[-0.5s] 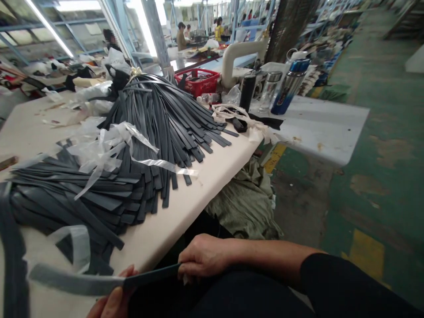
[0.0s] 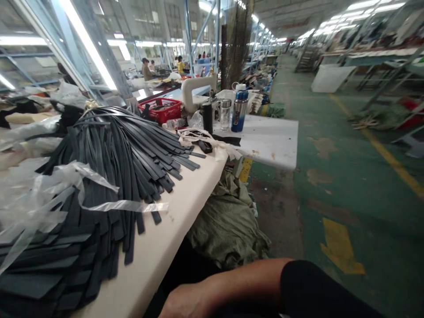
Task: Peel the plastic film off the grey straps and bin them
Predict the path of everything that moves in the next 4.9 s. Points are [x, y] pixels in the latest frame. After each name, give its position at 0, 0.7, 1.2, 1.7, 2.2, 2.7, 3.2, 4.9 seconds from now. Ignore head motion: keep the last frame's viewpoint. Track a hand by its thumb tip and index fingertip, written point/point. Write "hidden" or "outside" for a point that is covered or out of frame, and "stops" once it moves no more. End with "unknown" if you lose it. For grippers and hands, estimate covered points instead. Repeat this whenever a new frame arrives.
grey strap with clear film: outside [86, 281] [105, 299] outside outside outside outside hidden
right hand: outside [133, 310]/outside outside outside outside outside outside unknown

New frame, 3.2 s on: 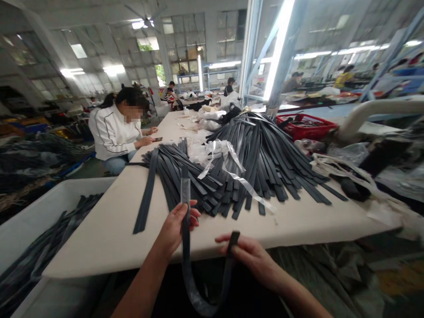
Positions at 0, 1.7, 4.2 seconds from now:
grey strap with clear film: [202, 307] hidden outside
right hand: [228, 246]/[218, 253] [105, 164]/[104, 162] [119, 275]/[102, 288]

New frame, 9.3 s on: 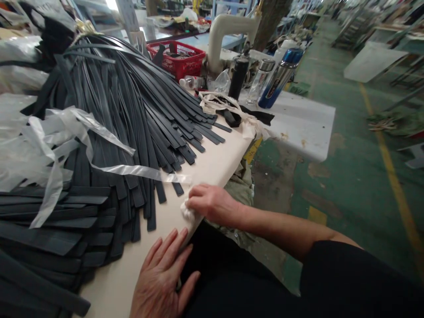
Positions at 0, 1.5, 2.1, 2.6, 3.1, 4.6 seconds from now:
small white cloth wad: [187, 210] [200, 163] [205, 163] [191, 182] [206, 164] [184, 191]
left hand: [190, 267]/[193, 247] [178, 214]/[175, 194] [182, 219]/[177, 201] [183, 221]/[176, 204] stops
right hand: [193, 198]/[194, 201] [204, 165]/[200, 165] [200, 170]/[202, 172] [194, 183]/[195, 183] [204, 165]/[203, 167] [188, 188]/[185, 187]

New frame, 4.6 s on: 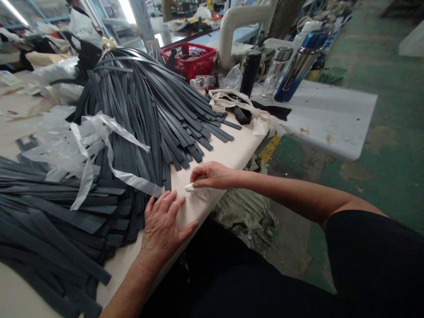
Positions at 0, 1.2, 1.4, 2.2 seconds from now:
small white cloth wad: [191, 187] [224, 227] [203, 184] [202, 163]
right hand: [195, 184]/[192, 183] [225, 213]/[225, 225] [210, 182]/[202, 188] [211, 158]/[203, 163]

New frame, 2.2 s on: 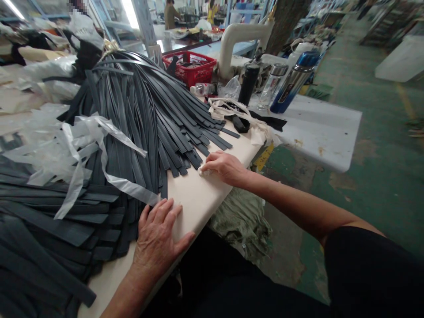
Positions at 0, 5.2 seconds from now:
left hand: [189, 227]/[182, 206] [149, 306]/[121, 268]
right hand: [211, 165]/[203, 170] [216, 103]/[200, 90]

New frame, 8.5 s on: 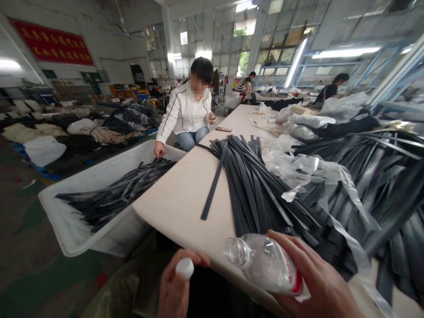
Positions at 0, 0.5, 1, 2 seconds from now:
clear plastic water bottle with red label: [268, 265] [228, 193] [212, 191] [212, 190]
white bottle cap: [185, 268] [207, 281] [223, 291] [220, 288]
right hand: [277, 276]/[268, 237] [230, 201]/[228, 179] [216, 196]/[206, 183] [219, 192]/[205, 183]

